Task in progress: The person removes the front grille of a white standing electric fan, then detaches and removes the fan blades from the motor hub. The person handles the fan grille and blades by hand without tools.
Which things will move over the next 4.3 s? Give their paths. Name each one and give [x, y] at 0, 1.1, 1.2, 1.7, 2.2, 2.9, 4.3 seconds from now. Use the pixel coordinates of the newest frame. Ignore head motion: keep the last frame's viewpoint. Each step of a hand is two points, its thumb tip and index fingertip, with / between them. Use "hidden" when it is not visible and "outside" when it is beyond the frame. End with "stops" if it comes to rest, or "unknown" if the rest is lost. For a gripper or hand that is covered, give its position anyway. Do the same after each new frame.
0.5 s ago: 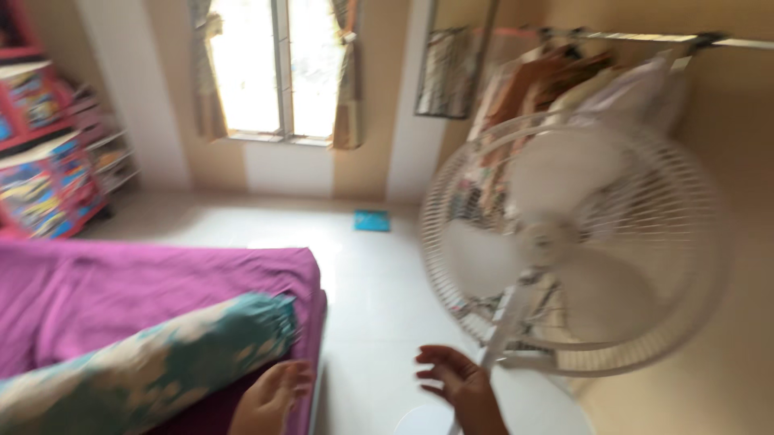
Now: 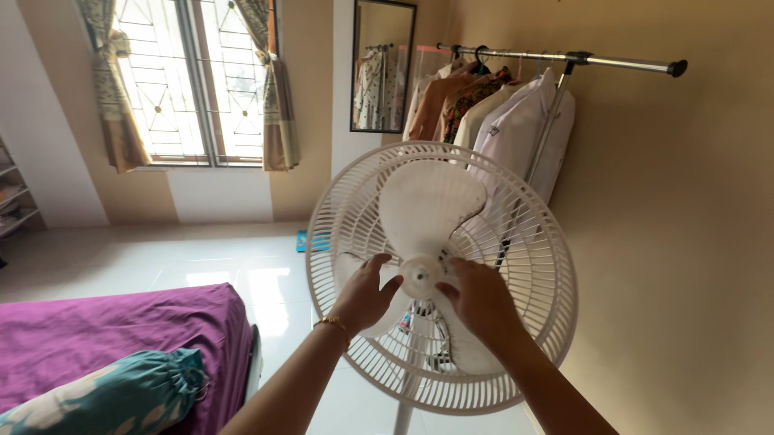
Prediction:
white three-blade fan propeller: [420, 275] [399, 273] [401, 274] [397, 279] [384, 337] outside hidden
left hand: [401, 279]/[390, 259] [411, 285]/[407, 272] [413, 285]/[408, 272] [406, 292]/[408, 278] [386, 335]/[389, 322] [342, 408]/[309, 387] unknown
right hand: [433, 285]/[450, 259] [414, 297]/[430, 284] [415, 297]/[431, 284] [418, 300]/[433, 288] [401, 343]/[421, 335] [374, 422]/[395, 400] unknown

